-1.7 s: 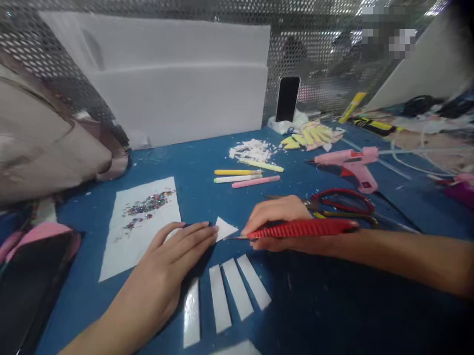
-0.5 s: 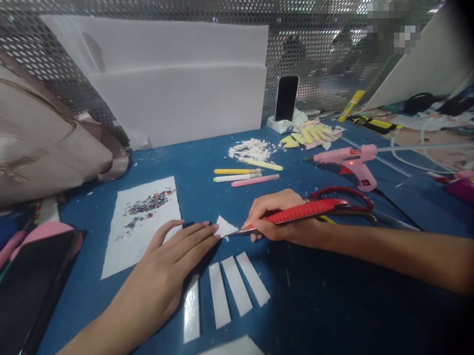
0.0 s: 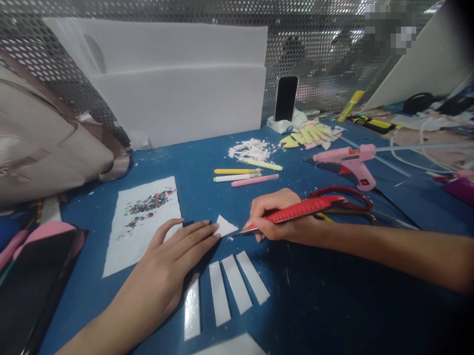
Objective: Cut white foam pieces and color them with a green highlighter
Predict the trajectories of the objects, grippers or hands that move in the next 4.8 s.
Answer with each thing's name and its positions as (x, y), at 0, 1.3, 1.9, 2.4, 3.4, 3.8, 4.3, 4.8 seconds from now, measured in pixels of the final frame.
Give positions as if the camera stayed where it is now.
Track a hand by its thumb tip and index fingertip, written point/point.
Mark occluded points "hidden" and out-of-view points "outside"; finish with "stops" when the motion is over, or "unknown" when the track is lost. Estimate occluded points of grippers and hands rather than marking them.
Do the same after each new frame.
red utility knife: (289, 214) (291, 220) (295, 217) (292, 213) (277, 217) (281, 211) (285, 219) (282, 221)
white foam triangle: (224, 227) (217, 231) (217, 228) (213, 220) (212, 228) (215, 234) (202, 229) (210, 225)
left hand: (185, 255)/(222, 238) (194, 262)/(220, 245) (195, 262)/(218, 236) (192, 257)/(210, 229) (207, 241)/(200, 235) (217, 235)/(205, 229) (198, 232)/(204, 229) (196, 240)/(209, 227)
right hand: (249, 225)/(254, 234) (249, 226)/(247, 229) (253, 218)/(249, 221) (252, 212)/(248, 210) (247, 220)/(237, 215) (252, 211)/(241, 203) (254, 218)/(248, 208) (254, 221)/(244, 212)

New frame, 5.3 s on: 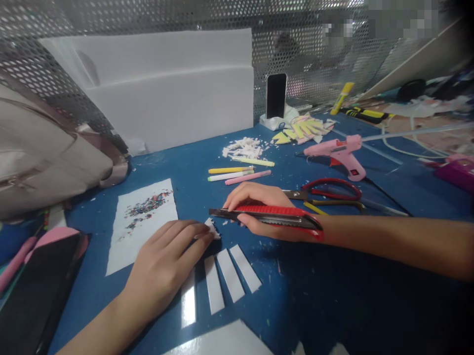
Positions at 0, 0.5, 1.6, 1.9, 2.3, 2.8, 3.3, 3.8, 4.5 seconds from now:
red utility knife: (270, 216) (271, 218) (273, 227) (268, 230) (267, 229) (273, 212) (266, 221) (270, 231) (286, 233)
white foam triangle: (212, 228) (212, 228) (212, 228) (212, 228) (212, 228) (200, 220) (208, 224) stops
left hand: (205, 249)/(215, 238) (206, 249)/(216, 237) (207, 249)/(215, 237) (205, 250)/(214, 238) (207, 250)/(215, 239) (193, 225)/(198, 216) (201, 232)/(200, 232) (206, 233)/(203, 239) (207, 231)/(208, 233)
right hand: (241, 217)/(232, 214) (241, 218)/(231, 219) (242, 224)/(233, 225) (238, 227)/(231, 228) (238, 228)/(230, 228) (243, 213)/(237, 212) (238, 222)/(230, 219) (237, 228)/(234, 229) (253, 231)/(248, 235)

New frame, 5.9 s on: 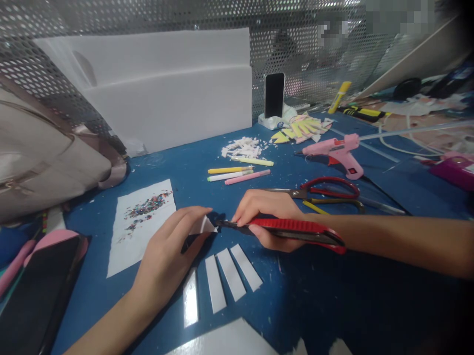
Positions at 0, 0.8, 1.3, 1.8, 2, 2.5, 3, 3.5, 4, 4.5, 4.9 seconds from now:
red utility knife: (285, 229) (281, 222) (268, 237) (269, 248) (268, 248) (266, 247) (265, 247) (266, 242) (265, 241) (267, 221) (275, 231)
white foam triangle: (204, 226) (206, 224) (209, 232) (214, 239) (214, 239) (218, 239) (219, 240) (215, 238) (177, 215) (181, 219) (179, 220)
left hand: (203, 230)/(210, 212) (201, 230)/(206, 212) (208, 238)/(205, 213) (217, 245)/(212, 220) (218, 246)/(210, 220) (217, 246)/(217, 233) (216, 248)/(216, 242) (214, 245)/(216, 231) (181, 222)/(171, 203) (185, 224)/(178, 207) (183, 227)/(177, 208)
right hand: (253, 228)/(244, 231) (248, 222)/(241, 221) (232, 246)/(229, 229) (233, 245)/(232, 238) (232, 244)/(232, 238) (230, 246)/(229, 235) (231, 245)/(231, 236) (233, 241)/(230, 235) (253, 216)/(230, 210) (264, 227)/(269, 211) (225, 223)/(223, 225)

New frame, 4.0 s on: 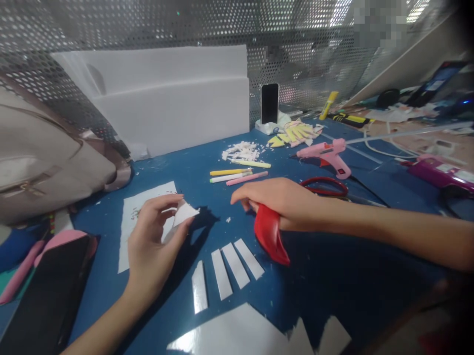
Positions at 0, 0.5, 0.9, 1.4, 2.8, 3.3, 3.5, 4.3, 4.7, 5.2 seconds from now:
red utility knife: (267, 227) (266, 215) (287, 217) stops
white foam triangle: (185, 212) (187, 216) (185, 218) (184, 219) (181, 219) (173, 214) (171, 214) (198, 220) (201, 216) (201, 216)
left hand: (189, 218)/(181, 201) (193, 220)/(186, 204) (191, 222)/(185, 205) (192, 222)/(187, 206) (189, 222)/(181, 205) (183, 218)/(168, 199) (181, 217)/(166, 198) (197, 232)/(204, 223) (200, 235)/(204, 222) (224, 272)/(209, 259)
right hand: (254, 211)/(234, 207) (264, 222)/(268, 208) (228, 220)/(226, 222) (226, 218)/(228, 225) (234, 146)/(230, 147) (208, 261)/(208, 257) (215, 247)/(214, 248) (226, 239)/(225, 243) (230, 232)/(227, 237) (228, 239)/(226, 243)

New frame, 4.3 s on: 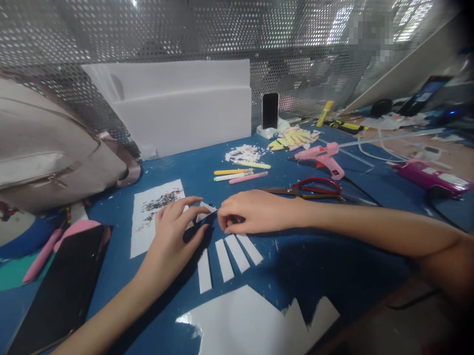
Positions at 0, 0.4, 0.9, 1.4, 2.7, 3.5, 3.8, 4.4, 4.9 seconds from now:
white foam strip with slanted end: (204, 272) (204, 272) hidden hidden (195, 263) (214, 252) (217, 247) (215, 241) (219, 244)
white foam strip: (224, 260) (224, 260) (224, 260) (223, 257) (216, 265) stops
left hand: (204, 222)/(210, 214) (206, 225)/(210, 214) (227, 259)/(214, 247) (231, 268)/(216, 244) (199, 281)/(200, 256) (226, 263)/(213, 221) (228, 253)/(212, 218) (222, 242)/(207, 216) (227, 247)/(210, 217)
right hand: (230, 227)/(229, 232) (233, 222)/(231, 226) (232, 228)/(230, 232) (230, 236)/(230, 238) (223, 248)/(214, 247) (217, 238)/(213, 241) (220, 231)/(219, 236) (216, 229)/(214, 231) (219, 227)/(218, 228)

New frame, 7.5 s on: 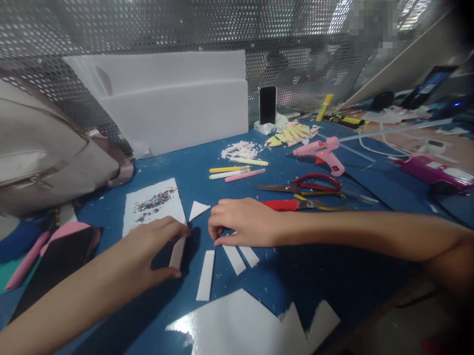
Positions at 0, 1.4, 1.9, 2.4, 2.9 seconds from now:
white foam strip with slanted end: (178, 253) hidden (192, 284) stops
white foam strip: (206, 275) (208, 256) (212, 262) stops
left hand: (180, 267)/(190, 238) (220, 272)/(215, 234) (219, 239)/(222, 245) (247, 164)/(241, 155) (203, 190)/(200, 183)
right hand: (217, 244)/(221, 240) (234, 239)/(230, 219) (229, 210)/(230, 210) (239, 154)/(233, 154) (241, 174)/(243, 179)

